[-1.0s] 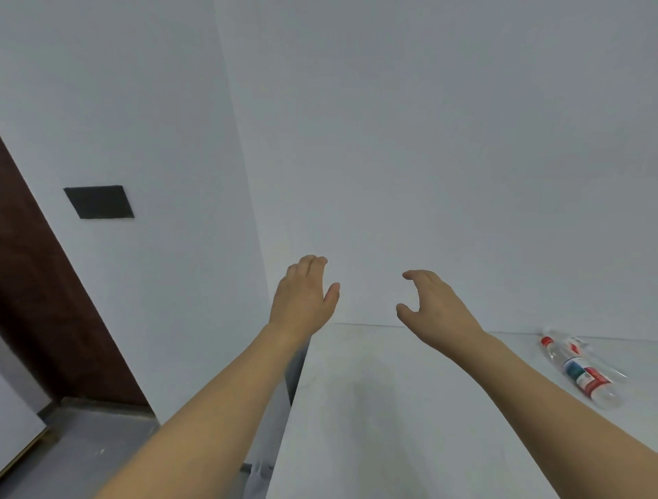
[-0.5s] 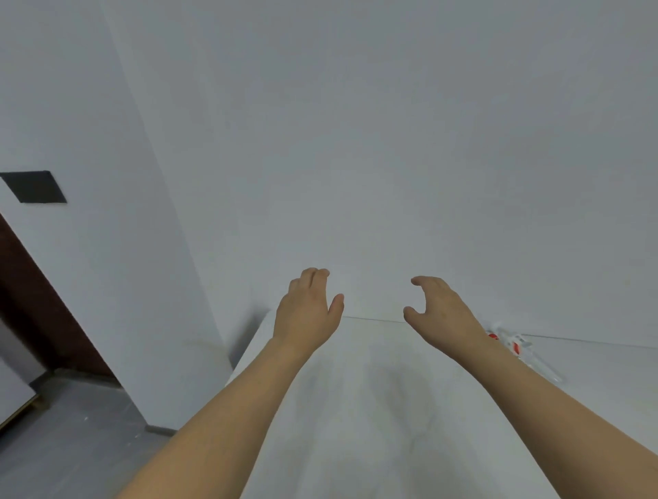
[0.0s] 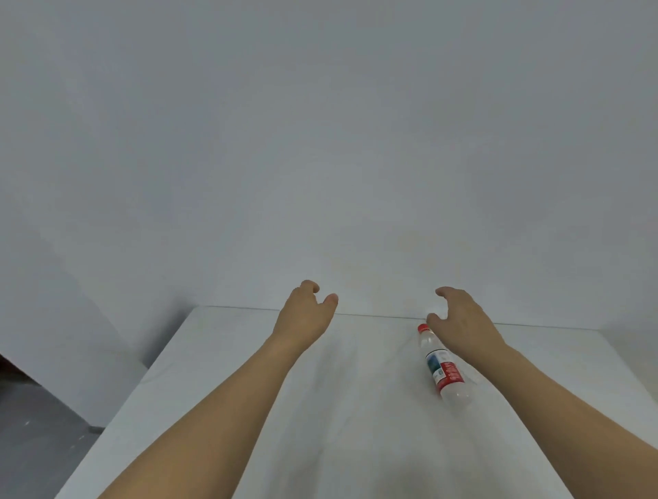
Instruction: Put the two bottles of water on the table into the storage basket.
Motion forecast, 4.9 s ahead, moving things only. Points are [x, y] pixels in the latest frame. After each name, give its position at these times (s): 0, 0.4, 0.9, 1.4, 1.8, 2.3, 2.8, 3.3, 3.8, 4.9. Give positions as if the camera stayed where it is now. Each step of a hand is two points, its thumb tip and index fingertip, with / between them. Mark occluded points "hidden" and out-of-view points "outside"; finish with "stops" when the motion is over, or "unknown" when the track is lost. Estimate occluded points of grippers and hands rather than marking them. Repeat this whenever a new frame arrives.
red-capped water bottle with red label: [443, 367] [443, 367] [442, 370] [412, 371] [411, 367] [396, 316] outside outside outside outside
white-capped clear water bottle: [454, 342] [454, 342] [457, 348] [455, 349] [465, 352] [474, 280] [259, 381] outside outside outside
left hand: [333, 292]/[317, 285] [411, 321]/[402, 330] [441, 346]/[429, 353] [420, 348]/[403, 352] [423, 347]/[402, 343] [410, 292]/[369, 268] [53, 420]/[12, 363] outside outside outside
right hand: [432, 315]/[438, 290] [454, 331]/[460, 325] [443, 344]/[452, 332] [442, 341]/[455, 333] [452, 344]/[466, 340] [447, 269]/[465, 244] [209, 342]/[278, 300] outside/[30, 301] outside outside

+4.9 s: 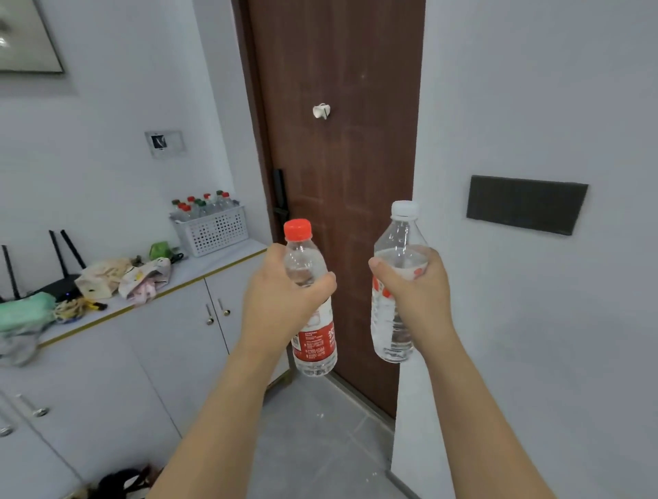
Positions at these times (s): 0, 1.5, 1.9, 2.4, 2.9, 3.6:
red-capped water bottle with red label: [309, 301] [191, 183] [187, 180] [206, 188] [221, 207] [220, 206]
white-capped clear water bottle: [397, 286] [233, 177] [226, 175] [229, 186] [234, 206] [232, 203]
left hand: [331, 272]/[302, 251] [189, 168]/[179, 169] [181, 167]/[174, 170] [207, 178]/[199, 177] [216, 201]/[215, 200] [220, 199]/[219, 196]
right hand: [374, 258]/[404, 242] [221, 165]/[238, 164] [218, 166]/[231, 159] [220, 182]/[232, 173] [227, 199]/[232, 200] [229, 193]/[230, 196]

